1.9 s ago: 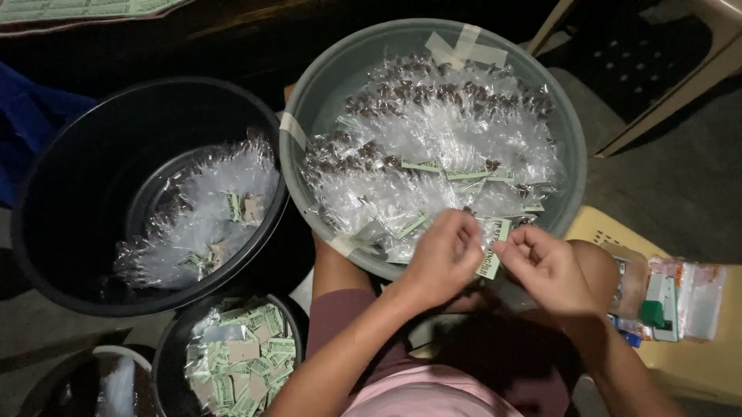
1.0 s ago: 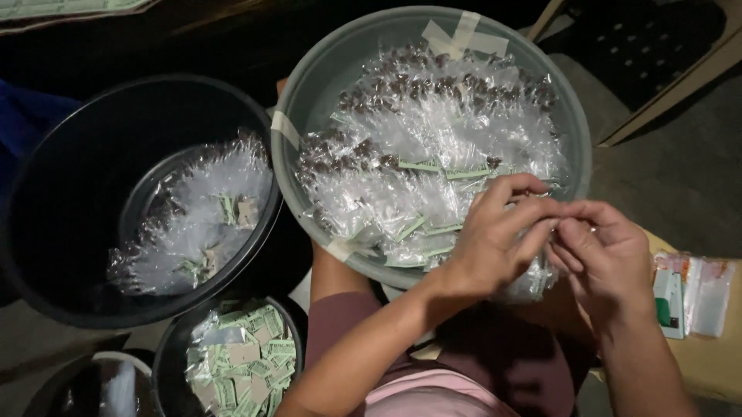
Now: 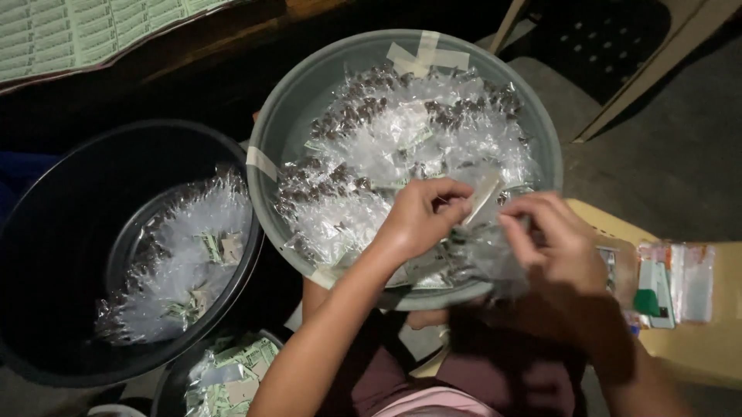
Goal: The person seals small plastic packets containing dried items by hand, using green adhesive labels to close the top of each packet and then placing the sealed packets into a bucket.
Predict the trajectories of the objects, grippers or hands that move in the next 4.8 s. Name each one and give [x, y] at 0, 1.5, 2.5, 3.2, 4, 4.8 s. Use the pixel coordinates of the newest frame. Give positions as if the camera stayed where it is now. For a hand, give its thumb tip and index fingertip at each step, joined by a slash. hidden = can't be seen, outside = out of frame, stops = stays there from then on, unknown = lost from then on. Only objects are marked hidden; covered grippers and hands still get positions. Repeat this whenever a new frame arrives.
bunch of labeled plastic packets: [493, 257] [489, 257] [467, 275] [502, 272] [506, 271] [482, 292]
small packet with green label: hidden [365, 147] [460, 244] hidden hidden hidden
small packet with green label: hidden hidden hidden hidden [401, 222] [464, 238]
left hand: [470, 206]/[478, 197] [387, 181]/[384, 178] [463, 227]/[465, 229] [492, 243]/[493, 227] [402, 258]/[410, 257] [458, 243]/[470, 218]
right hand: [503, 221]/[501, 212] [573, 210]/[575, 211] [474, 240]/[459, 215] [568, 232]/[570, 226] [589, 229]/[591, 222] [468, 233]/[465, 233]

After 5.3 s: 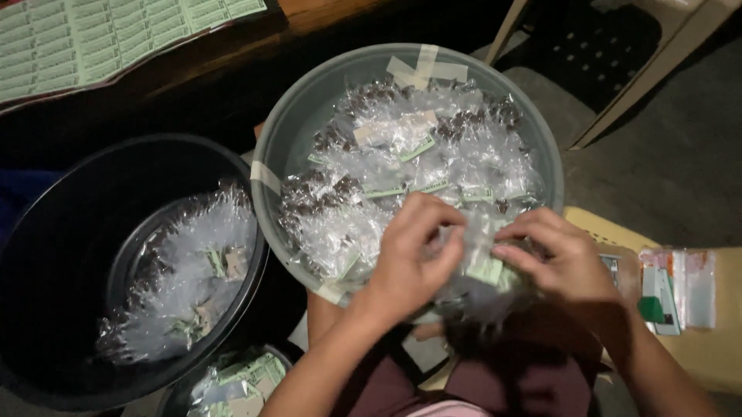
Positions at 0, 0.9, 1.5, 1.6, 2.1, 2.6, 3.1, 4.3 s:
bunch of labeled plastic packets: [481, 276] [488, 252] [472, 255] [476, 264] [476, 273] [490, 262] [478, 241] [474, 271]
small packet with green label: [412, 141] [419, 130] [434, 149] [448, 177] [461, 217] hidden hidden hidden
small packet with green label: hidden hidden [371, 126] [371, 126] [371, 126] [371, 126] [371, 128] [464, 205]
left hand: [461, 230]/[467, 228] [411, 158]/[415, 154] [427, 168]/[435, 160] [441, 192]/[447, 176] [461, 208]/[464, 200] [502, 187]/[506, 184] [362, 143]/[368, 129] [468, 216]/[469, 210]
right hand: [497, 258]/[494, 241] [548, 209]/[545, 205] [481, 210]/[487, 202] [470, 203]/[471, 201] [467, 206]/[461, 195] [515, 203]/[513, 196] [546, 224]/[545, 223] [474, 218]/[469, 198]

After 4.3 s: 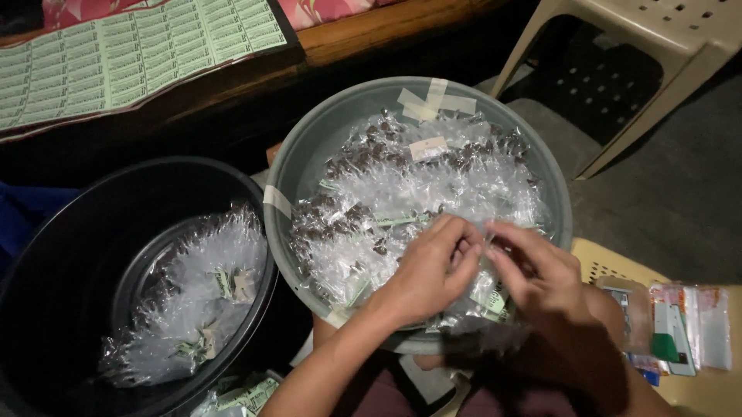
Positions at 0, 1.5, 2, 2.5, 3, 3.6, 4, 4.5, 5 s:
bunch of labeled plastic packets: [487, 310] [478, 285] [475, 315] [467, 298] [466, 289] [458, 285] [501, 305] [488, 290] [485, 314]
small packet with green label: hidden [413, 181] [457, 242] hidden hidden hidden hidden hidden hidden
small packet with green label: hidden hidden hidden hidden hidden hidden [441, 210] [455, 209] [487, 251]
left hand: [481, 255]/[482, 248] [398, 195]/[409, 182] [454, 239]/[460, 233] [463, 274]/[466, 274] [459, 290]/[473, 289] [567, 318]/[571, 307] [450, 223]/[456, 246] [449, 225]/[456, 214] [485, 257]/[492, 238]
right hand: [487, 256]/[481, 237] [512, 266]/[507, 260] [463, 247]/[462, 244] [468, 275]/[465, 265] [499, 279]/[497, 279] [564, 344]/[573, 304] [597, 320]/[606, 303] [525, 266]/[530, 247] [490, 248]/[491, 250]

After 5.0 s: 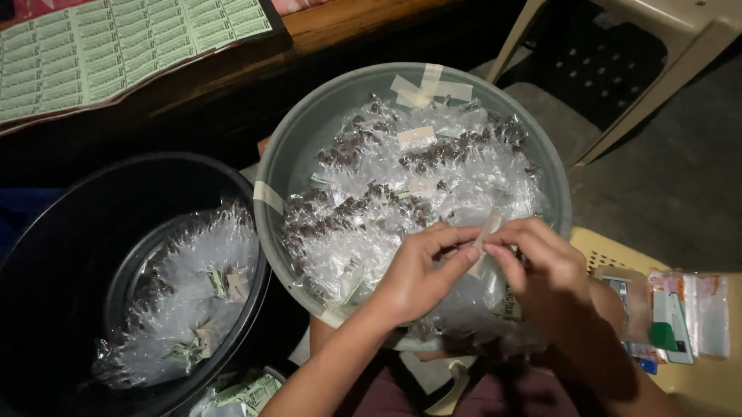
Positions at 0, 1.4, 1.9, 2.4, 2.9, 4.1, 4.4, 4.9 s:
bunch of labeled plastic packets: [478, 310] [504, 297] [477, 262] [472, 273] [474, 304] [535, 321] [523, 329] [507, 337]
small packet with green label: [415, 138] [415, 138] [415, 138] [421, 126] [474, 234] hidden hidden hidden
left hand: [478, 252]/[485, 232] [535, 255]/[526, 248] [444, 162]/[445, 183] [416, 155]/[427, 159] [468, 225]/[483, 213] [431, 276]/[437, 292] [370, 285]/[380, 281] [374, 285]/[374, 284]
right hand: [483, 242]/[484, 244] [535, 262]/[532, 244] [569, 265]/[565, 259] [534, 245]/[531, 235] [483, 232]/[480, 227] [686, 269]/[643, 243] [606, 250]/[611, 253] [559, 263]/[558, 258]

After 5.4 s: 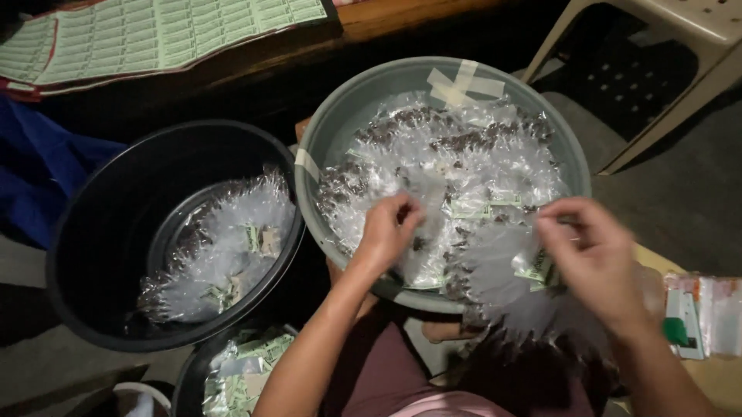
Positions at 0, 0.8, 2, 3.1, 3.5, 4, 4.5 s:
bunch of labeled plastic packets: [522, 287] [517, 303] [505, 292] [487, 272] [486, 280] [481, 279] [479, 285]
small packet with green label: [420, 206] [466, 252] hidden hidden hidden hidden hidden
left hand: [422, 215]/[422, 216] [471, 235]/[476, 222] [487, 245]/[497, 232] [487, 225]/[497, 210] [482, 230]/[492, 217] [477, 210]/[479, 219] [483, 225]/[485, 220]
right hand: [541, 227]/[540, 215] [470, 232]/[464, 220] [456, 205]/[465, 202] [526, 189]/[523, 192] [498, 224]/[499, 208] [489, 221]/[494, 215] [485, 222]/[486, 217]

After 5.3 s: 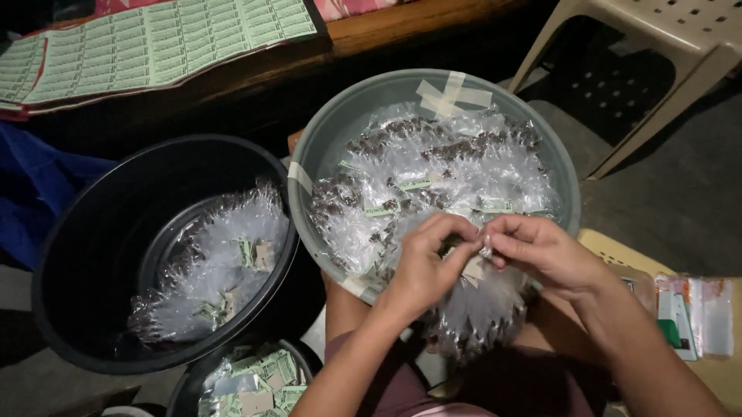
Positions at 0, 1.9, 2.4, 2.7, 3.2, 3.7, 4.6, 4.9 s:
bunch of labeled plastic packets: [473, 295] [97, 200] [156, 264] stops
clear plastic tying strip: hidden hidden hidden hidden [237, 386] outside [455, 305] [457, 308]
left hand: [481, 244]/[476, 238] [137, 219]/[119, 205] [121, 296]/[94, 286] [193, 396]/[191, 398] [246, 388]/[245, 384] outside [400, 328]/[405, 345] [386, 286]/[394, 295]

